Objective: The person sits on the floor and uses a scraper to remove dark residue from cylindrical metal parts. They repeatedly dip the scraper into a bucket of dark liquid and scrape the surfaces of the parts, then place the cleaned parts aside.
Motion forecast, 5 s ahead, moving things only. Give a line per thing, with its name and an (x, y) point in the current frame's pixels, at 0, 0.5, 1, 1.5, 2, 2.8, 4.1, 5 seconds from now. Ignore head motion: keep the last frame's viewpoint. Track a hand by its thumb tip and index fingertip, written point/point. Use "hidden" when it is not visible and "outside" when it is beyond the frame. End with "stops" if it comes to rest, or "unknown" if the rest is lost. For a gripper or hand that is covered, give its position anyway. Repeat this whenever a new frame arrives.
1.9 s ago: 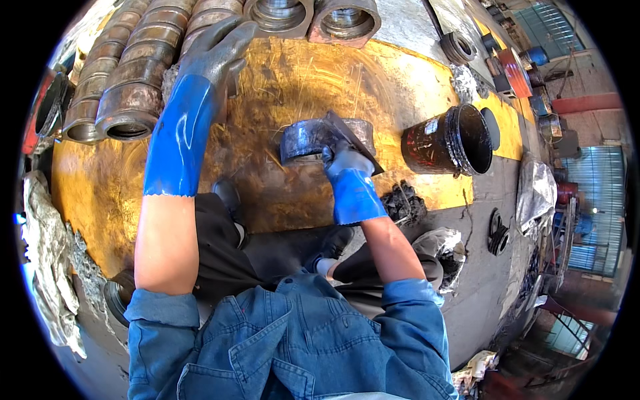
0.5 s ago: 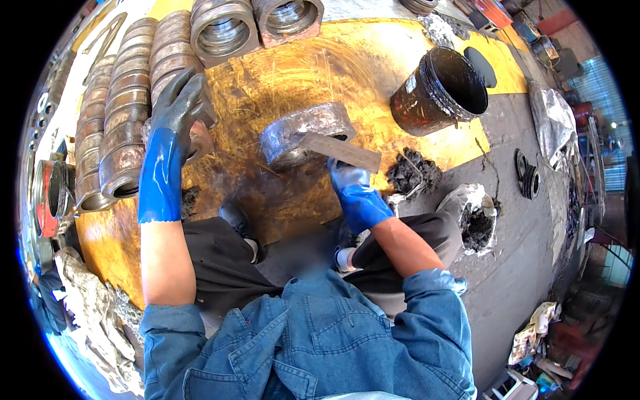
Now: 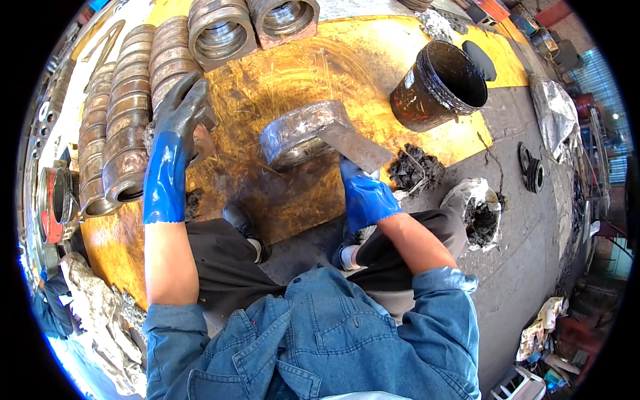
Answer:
flat metal scraper with handle: (355, 147) (370, 127) (378, 117) (514, 132) (462, 248) (495, 243) (332, 160) (333, 155)
left hand: (198, 84)/(197, 77) (203, 87)/(201, 77) (252, 95)/(241, 86) (255, 112)/(252, 102) (223, 132)/(220, 126) (295, 118)/(283, 99) (304, 119)/(299, 103) (307, 119)/(302, 102)
right hand: (343, 148)/(346, 141) (359, 125)/(362, 122) (356, 133)/(356, 126) (506, 122)/(493, 118) (480, 240)/(470, 234) (504, 244)/(491, 233) (345, 158)/(336, 156) (351, 156)/(339, 156)

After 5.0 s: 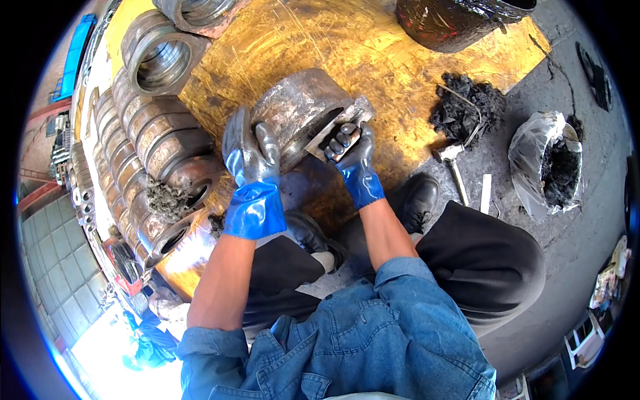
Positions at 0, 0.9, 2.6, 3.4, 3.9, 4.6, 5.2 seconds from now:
steel ring-shaped bearing housing: (299, 118) (287, 113) (291, 92) (293, 90) (294, 88) stops
flat metal scraper with handle: (340, 131) (333, 117) (265, 114) (282, 142) (280, 132) (303, 139) (318, 131)
left hand: (262, 127)/(245, 109) (246, 111)/(233, 98) (215, 76)/(227, 72) (228, 72)/(232, 67) (232, 69)/(235, 64) (240, 73)/(231, 65) (237, 74)/(231, 69)
right hand: (365, 120)/(347, 130) (348, 114)/(323, 122) (255, 129)/(265, 127) (276, 161)/(276, 146) (276, 156)/(285, 143) (302, 160)/(300, 141) (315, 161)/(327, 145)

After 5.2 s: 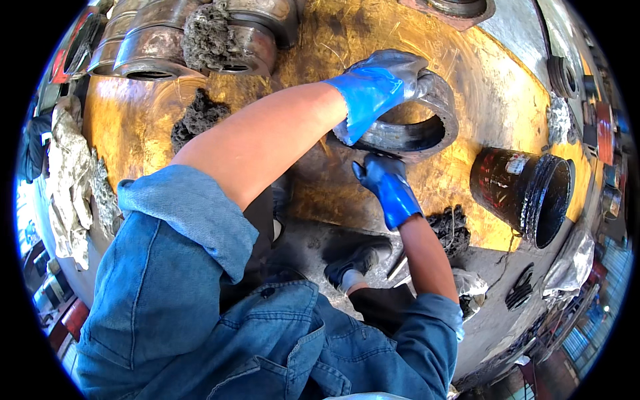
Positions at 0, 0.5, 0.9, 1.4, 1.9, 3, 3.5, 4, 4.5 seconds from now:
flat metal scraper with handle: (380, 153) (409, 162) (405, 166) (390, 164) (365, 159) (331, 147) (387, 185) (407, 171) (417, 169)
left hand: (430, 82)/(423, 64) (426, 78)/(420, 59) (424, 76)/(420, 61) (424, 74)/(417, 60) (424, 77)/(419, 60) (422, 75)/(416, 61) (421, 73)/(420, 57) stops
right hand: (356, 167)/(370, 165) (388, 173)/(402, 178) (386, 173)/(396, 179) (364, 170)/(372, 172) (350, 169)/(358, 171) (316, 156)/(323, 154) (394, 182)/(380, 184) (417, 172)/(401, 178) (423, 168)/(412, 174)

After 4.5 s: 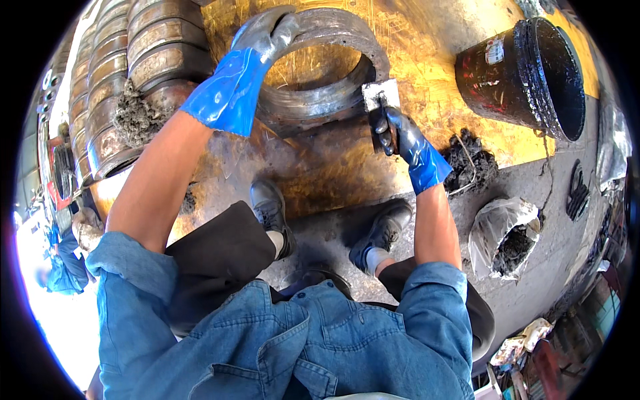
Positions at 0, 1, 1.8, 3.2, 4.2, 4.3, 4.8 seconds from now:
steel ring-shaped bearing housing: (319, 69) (314, 63) (306, 66) (355, 106) (350, 106) (357, 109) (343, 113)
flat metal scraper with handle: (382, 114) (376, 77) (348, 53) (414, 130) (456, 145) (489, 167) (517, 253)
left hand: (293, 19)/(292, 8) (286, 12)/(287, 5) (285, 19)/(287, 10) (305, 94)/(303, 67) (297, 92)/(295, 67) (311, 91)/(310, 68) (301, 87)/(295, 61)
right hand: (388, 109)/(380, 122) (379, 77)/(370, 89) (343, 56)/(346, 66) (429, 112)/(414, 125) (469, 131)/(454, 142) (502, 154)/(487, 164) (518, 241)/(508, 241)

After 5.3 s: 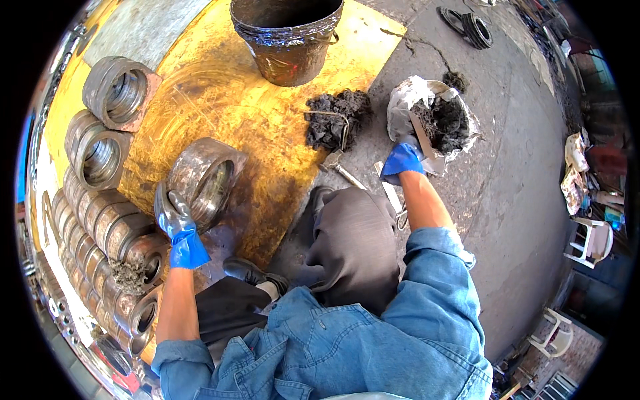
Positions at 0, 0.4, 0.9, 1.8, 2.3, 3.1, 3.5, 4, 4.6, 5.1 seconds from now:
flat metal scraper with handle: (422, 136) (411, 144) (355, 91) (209, 124) (284, 198) (272, 203) (259, 202) (254, 202) (255, 205) (275, 197)
left hand: (172, 192)/(162, 183) (173, 190)/(163, 181) (172, 186)/(158, 182) (175, 194)/(165, 184) (176, 190)/(168, 177) (174, 186)/(167, 177) (173, 185)/(168, 176) (170, 187)/(167, 178) (173, 185)/(168, 176) (177, 182)/(173, 174)
right hand: (398, 142)/(404, 144) (392, 155)/(400, 152) (337, 110)/(347, 103) (203, 148)/(209, 147) (262, 206)/(270, 202) (263, 216)/(263, 211) (239, 220)/(251, 211) (237, 217)/(244, 210) (239, 223)/(245, 212) (266, 207)/(268, 204)

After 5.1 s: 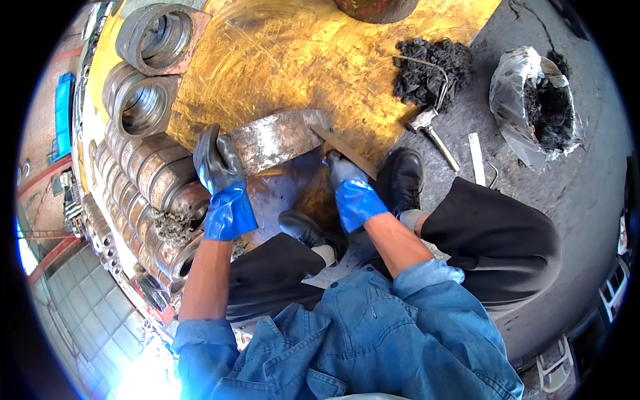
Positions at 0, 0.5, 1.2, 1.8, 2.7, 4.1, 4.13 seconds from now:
steel ring-shaped bearing housing: (274, 141) (271, 142) (268, 142) (256, 149) (262, 144) stops
flat metal scraper with handle: (345, 151) (342, 143) (340, 161) (342, 141) (348, 109) (358, 131) (360, 127)
right hand: (333, 163)/(336, 158) (324, 152)/(333, 150) (329, 167)/(337, 163) (332, 152)/(337, 149) (348, 141)/(340, 133) (348, 163)/(349, 156) (348, 164)/(348, 156)

